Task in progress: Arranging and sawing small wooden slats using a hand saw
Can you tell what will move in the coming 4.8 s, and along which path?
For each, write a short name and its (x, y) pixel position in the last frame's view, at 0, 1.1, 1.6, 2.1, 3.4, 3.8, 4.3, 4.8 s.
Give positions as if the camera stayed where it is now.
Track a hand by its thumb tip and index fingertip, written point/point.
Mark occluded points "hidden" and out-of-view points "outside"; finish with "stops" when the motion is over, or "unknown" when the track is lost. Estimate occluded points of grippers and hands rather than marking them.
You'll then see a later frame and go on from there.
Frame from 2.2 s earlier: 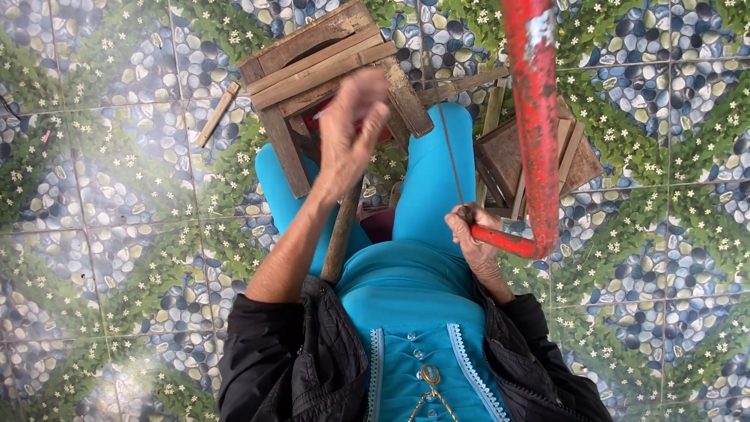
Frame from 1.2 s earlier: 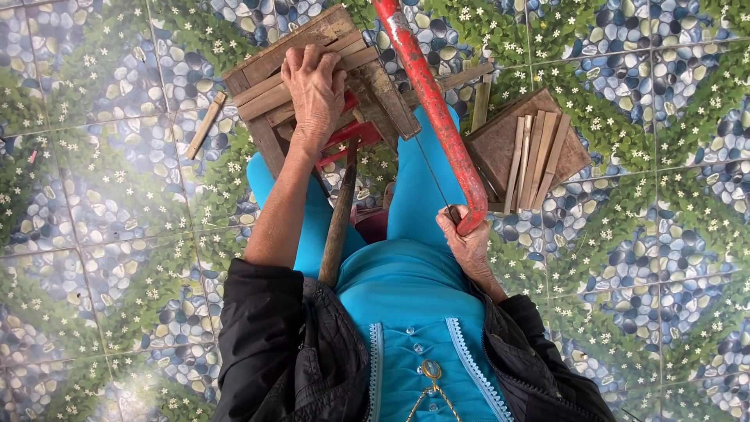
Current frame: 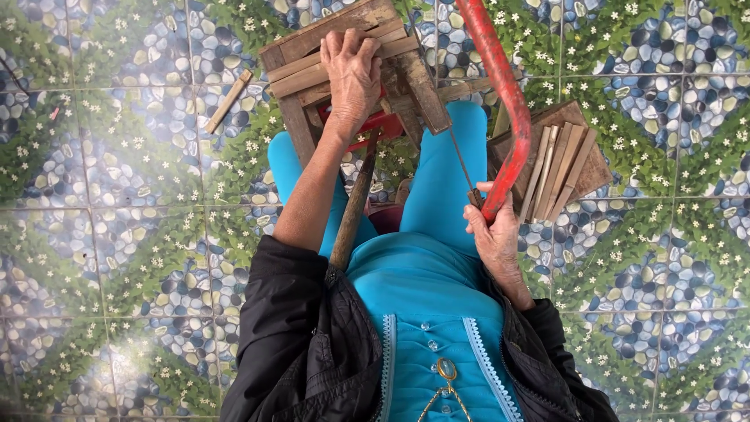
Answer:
red bow saw: (504, 82) (509, 67) (521, 78) (516, 76) (551, 67) (555, 73) (544, 81) (539, 80)
flat wooden slat: (343, 68) (343, 68) (343, 68) (343, 68) (329, 43) (375, 74) (374, 85) (365, 88)
left hand: (374, 59)/(377, 47) (379, 60)/(379, 51) (379, 64)/(382, 52) (378, 64)/(384, 54) (327, 29)/(326, 16) (327, 86)/(328, 80) (336, 106)/(344, 104) (328, 105)/(333, 108)
right hand: (467, 210)/(481, 187) (470, 205)/(479, 186) (474, 206)/(486, 187) (476, 207)/(488, 188) (481, 202)/(493, 184) (481, 201)/(492, 185) (478, 202)/(487, 191) (475, 204)/(484, 192)

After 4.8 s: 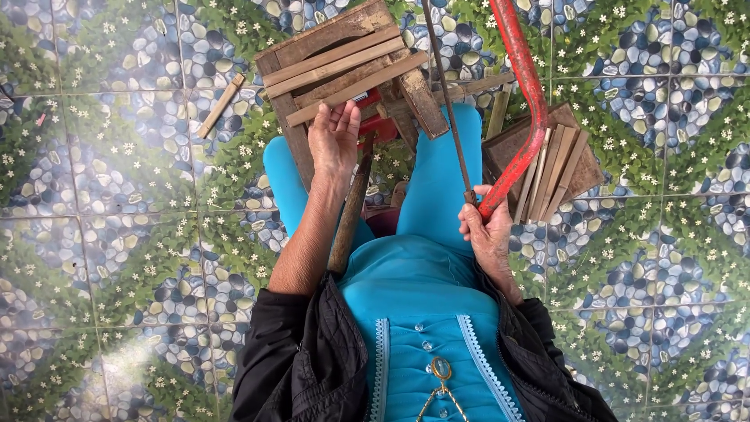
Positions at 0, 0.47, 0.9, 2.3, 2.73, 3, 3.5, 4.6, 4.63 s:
flat wooden slat: (357, 89) (362, 84) (359, 82) (358, 83) (355, 83) (353, 80) (349, 71) stops
left hand: (321, 106)/(326, 109) (397, 109)/(399, 85) (365, 100)/(367, 85) (361, 89)/(363, 81) (353, 88)/(358, 78) (352, 85)/(360, 74) (349, 76)/(356, 64) (342, 83)/(357, 66) (341, 83)/(357, 66)

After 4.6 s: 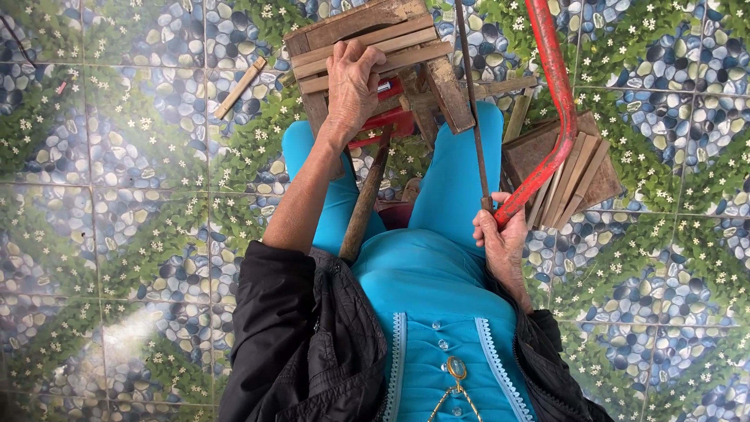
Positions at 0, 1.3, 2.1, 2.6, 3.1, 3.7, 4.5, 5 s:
left hand: (365, 78)/(382, 62) (379, 68)/(386, 35) (380, 65)/(385, 35) (330, 95)/(290, 71) (330, 103)/(298, 74) (329, 103)/(298, 75) (329, 103)/(299, 76) (361, 86)/(342, 52)

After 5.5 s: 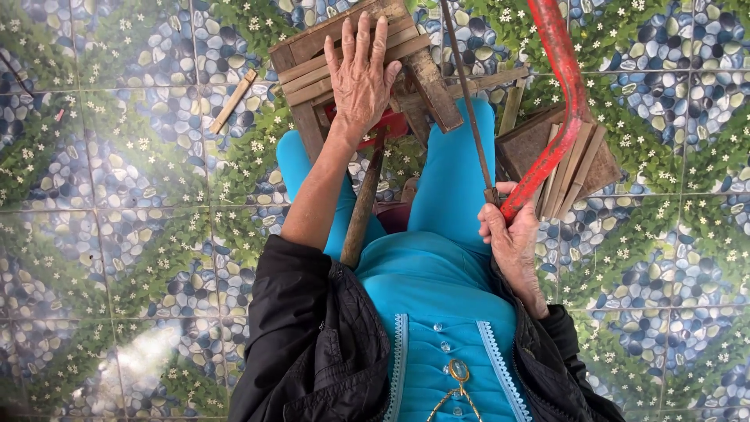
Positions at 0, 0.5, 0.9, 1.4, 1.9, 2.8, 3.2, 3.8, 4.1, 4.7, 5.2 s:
red bow saw: (568, 76) (525, 67) (518, 64) (517, 64) (519, 63) (512, 54) (514, 51) (507, 51) (504, 56) (535, 68) outside
left hand: (398, 60)/(382, 24) (402, 75)/(384, 33) (397, 77)/(385, 34) (371, 72)/(386, 35) (374, 73)/(389, 35) (375, 78)/(392, 39) (372, 79)/(390, 40) (372, 80)/(390, 42) (372, 81)/(390, 42) (371, 83)/(388, 41) (374, 75)/(387, 33)
right hand: (487, 208)/(501, 187) (473, 205)/(486, 182) (469, 206)/(482, 182) (469, 207)/(482, 184) (469, 211)/(483, 187) (475, 208)/(490, 179) (477, 206)/(491, 176) (470, 205)/(481, 178) (469, 209)/(482, 180) (465, 214)/(480, 187) (555, 218)/(591, 205)

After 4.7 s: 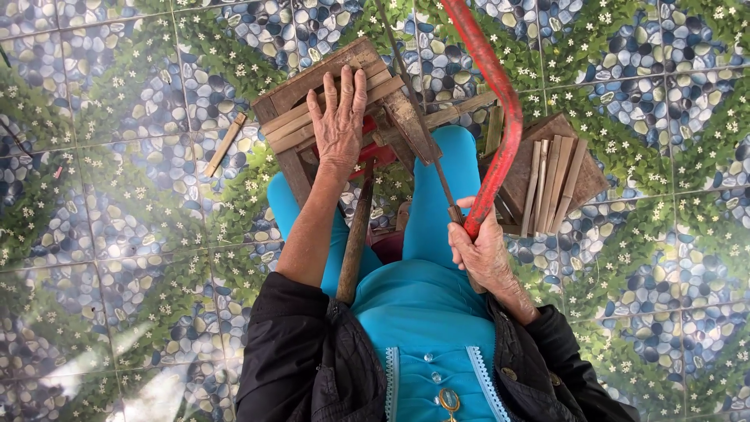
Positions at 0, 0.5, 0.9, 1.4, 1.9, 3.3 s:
red bow saw: (499, 84) (730, 151) (732, 273) (729, 166) (645, 118) (382, 121)
left hand: (349, 112)/(360, 73) (351, 104)/(358, 66) (361, 113)/(362, 67) (419, 187)/(425, 170) (399, 237)/(397, 226) (429, 193)/(428, 203)
right hand: (452, 229)/(463, 201) (540, 224)/(572, 209) (650, 218)/(692, 190) (619, 206)/(631, 203) (543, 202)/(544, 196) (468, 229)/(496, 179)

